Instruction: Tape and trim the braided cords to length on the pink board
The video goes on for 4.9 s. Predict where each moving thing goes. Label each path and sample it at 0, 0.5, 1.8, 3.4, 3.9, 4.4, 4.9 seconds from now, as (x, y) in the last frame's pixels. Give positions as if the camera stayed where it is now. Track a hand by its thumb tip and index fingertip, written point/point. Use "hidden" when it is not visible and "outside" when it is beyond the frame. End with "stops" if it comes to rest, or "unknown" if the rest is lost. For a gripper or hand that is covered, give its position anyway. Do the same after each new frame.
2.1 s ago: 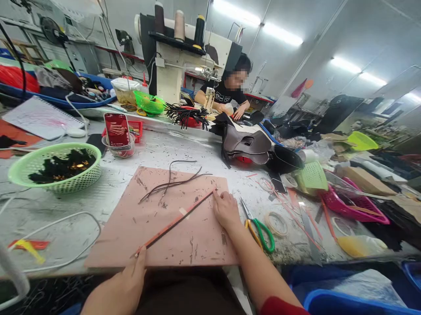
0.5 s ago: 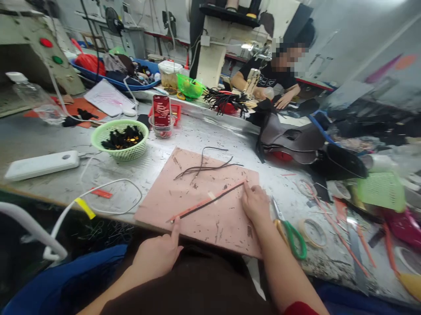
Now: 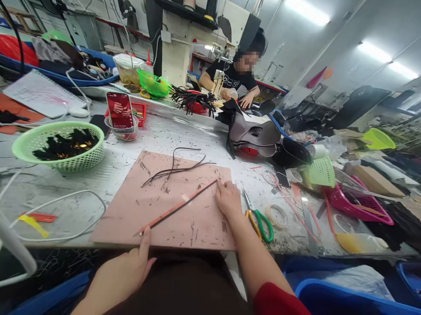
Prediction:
scissors with yellow and green handles: (255, 218) (255, 218) (255, 218) (255, 218) (255, 218) (250, 220) (242, 232)
dark braided cord: (184, 205) (187, 205) (135, 218) hidden (258, 266) (195, 252) (130, 262)
left hand: (147, 251)/(147, 232) (142, 227)/(143, 232) (120, 202)/(142, 196) (289, 245)/(280, 226) (259, 274)/(253, 267) (199, 252)/(195, 257) (134, 266)/(139, 266)

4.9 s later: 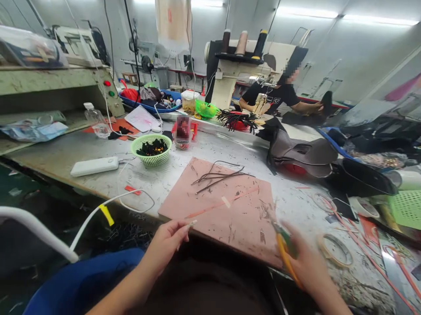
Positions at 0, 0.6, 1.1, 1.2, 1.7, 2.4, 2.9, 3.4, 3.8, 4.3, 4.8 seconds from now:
scissors with yellow and green handles: (283, 243) (200, 267) (186, 270) (181, 271) (190, 236) (272, 191) (266, 183) (265, 184) (268, 187) (267, 187) (289, 214)
dark braided cord: (189, 225) (167, 228) (152, 239) (150, 243) (170, 246) (215, 210) (215, 210) (217, 206) (224, 207) (224, 207) (226, 200)
left hand: (193, 227)/(193, 231) (168, 230)/(174, 235) (152, 243)/(158, 245) (148, 248)/(153, 249) (164, 250)/(169, 236) unknown
right hand: (278, 245)/(277, 226) (193, 277)/(190, 263) (175, 278)/(174, 272) (170, 278)/(170, 276) (180, 251)/(181, 227) (265, 191)/(265, 180) (262, 184)/(261, 175) (261, 186)/(262, 178) (262, 190)/(265, 183) (262, 189)/(264, 183) (292, 217)/(297, 213)

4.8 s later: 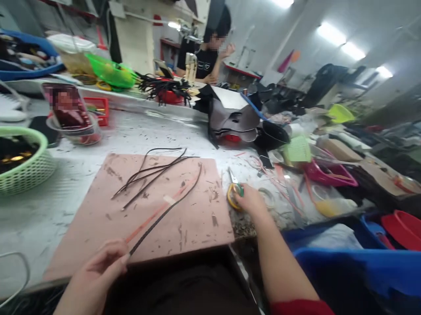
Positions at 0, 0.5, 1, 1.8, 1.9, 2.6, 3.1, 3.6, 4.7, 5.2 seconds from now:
scissors with yellow and green handles: (234, 191) (242, 200) stops
roll of masking tape: (266, 198) (267, 194) (224, 243) (223, 236) (226, 241) (221, 248) (222, 253) (221, 258) (237, 251) (226, 258)
dark braided cord: (168, 210) (203, 192) (208, 215) (209, 221) (209, 220) (210, 222) (211, 221) (211, 221) (212, 219) (211, 218)
left hand: (129, 251)/(120, 265) (181, 226)/(174, 231) (191, 254)/(180, 259) (190, 272)/(178, 279) (186, 270)/(177, 279) (189, 271)/(180, 283) (191, 276)/(182, 285) (198, 272)/(190, 282) (194, 271)/(184, 274) (195, 270)/(187, 276)
right hand: (237, 193)/(240, 187) (255, 199)/(255, 198) (210, 252)/(212, 246) (196, 264)/(200, 244) (200, 267)/(204, 247) (200, 267)/(197, 260) (199, 266)/(193, 268) (213, 288)/(207, 248) (204, 258)/(205, 261) (195, 272)/(200, 270)

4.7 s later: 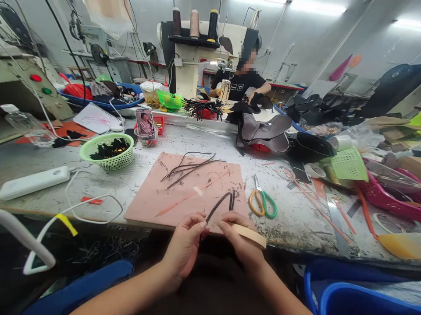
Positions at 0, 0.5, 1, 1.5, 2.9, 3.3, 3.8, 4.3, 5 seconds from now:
scissors with yellow and green handles: (261, 199) (261, 199) (261, 199) (261, 199) (261, 199) (261, 199) (261, 199) (261, 199) (231, 237)
roll of masking tape: (249, 234) (237, 234) (237, 233) (240, 233) (241, 230) (240, 231) (267, 219) (290, 205) (285, 205)
dark braided cord: (226, 194) (226, 193) (227, 191) (224, 190) (235, 211) (243, 195) (217, 202) (221, 199) (207, 194)
left hand: (209, 223)/(203, 225) (210, 221)/(205, 226) (208, 221)/(205, 225) (206, 221)/(206, 229) (215, 227)/(210, 232) (212, 226)/(210, 235) (207, 222)/(203, 232) (209, 213)/(204, 222) (197, 206)/(193, 214)
right hand: (218, 223)/(219, 225) (210, 224)/(214, 228) (211, 221)/(215, 226) (210, 223)/(212, 221) (212, 224)/(212, 227) (212, 224)/(212, 226) (247, 204)/(238, 198) (274, 194)/(280, 199) (227, 252)/(219, 233)

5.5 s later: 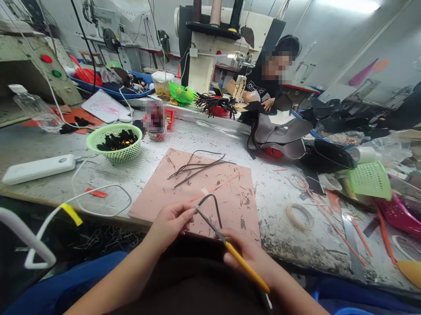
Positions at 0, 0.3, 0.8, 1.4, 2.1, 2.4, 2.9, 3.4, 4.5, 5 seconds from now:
scissors with yellow and green handles: (230, 247) (221, 199) (224, 188) (245, 189) (268, 190) stops
dark braided cord: (213, 196) (205, 192) (187, 189) (187, 189) (188, 179) (194, 170) stops
dark braided cord: hidden (163, 206) (158, 202) (156, 215) (162, 221) (168, 215) (189, 205) (195, 200) stops
left hand: (198, 211)/(197, 216) (194, 170)/(193, 173) (182, 174)/(177, 178) (160, 210)/(159, 215) (163, 220)/(162, 221) (163, 218)/(160, 215) (166, 229)/(169, 226) (154, 221)/(155, 227) (160, 220)/(158, 224) (162, 220)/(160, 221)
right hand: (222, 258)/(214, 241) (211, 206)/(206, 200) (216, 192)/(217, 186) (247, 183)/(244, 178) (204, 164)/(201, 165) (188, 195)/(183, 196) (216, 188)/(215, 192) (239, 174)/(239, 176) (241, 174)/(240, 175) (242, 177)/(237, 176)

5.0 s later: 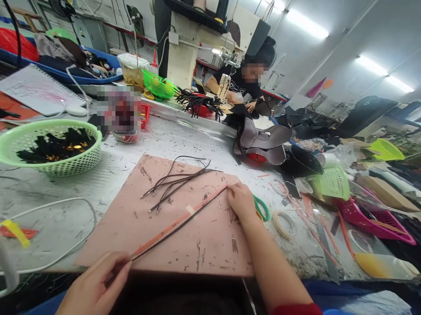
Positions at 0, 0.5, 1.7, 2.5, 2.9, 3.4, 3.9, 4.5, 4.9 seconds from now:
roll of masking tape: (284, 225) (284, 225) (287, 219) (245, 259) (260, 270) stops
dark braided cord: (183, 223) (189, 222) (198, 209) (234, 221) (232, 216) (235, 215) (235, 213) (236, 217) (251, 234)
left hand: (132, 263)/(131, 263) (129, 270)/(134, 273) (169, 242)/(162, 235) (223, 250)/(214, 247) (214, 246)/(208, 246) (220, 249)/(212, 248) (220, 248)/(214, 252) (225, 254)/(217, 260) (232, 262)/(219, 264)
right hand: (232, 189)/(226, 187) (233, 195)/(229, 191) (281, 224)/(280, 225) (223, 255)/(233, 253) (225, 246)/(224, 252) (227, 252)/(228, 250) (225, 248)/(228, 253) (223, 254)/(220, 237) (225, 254)/(223, 254)

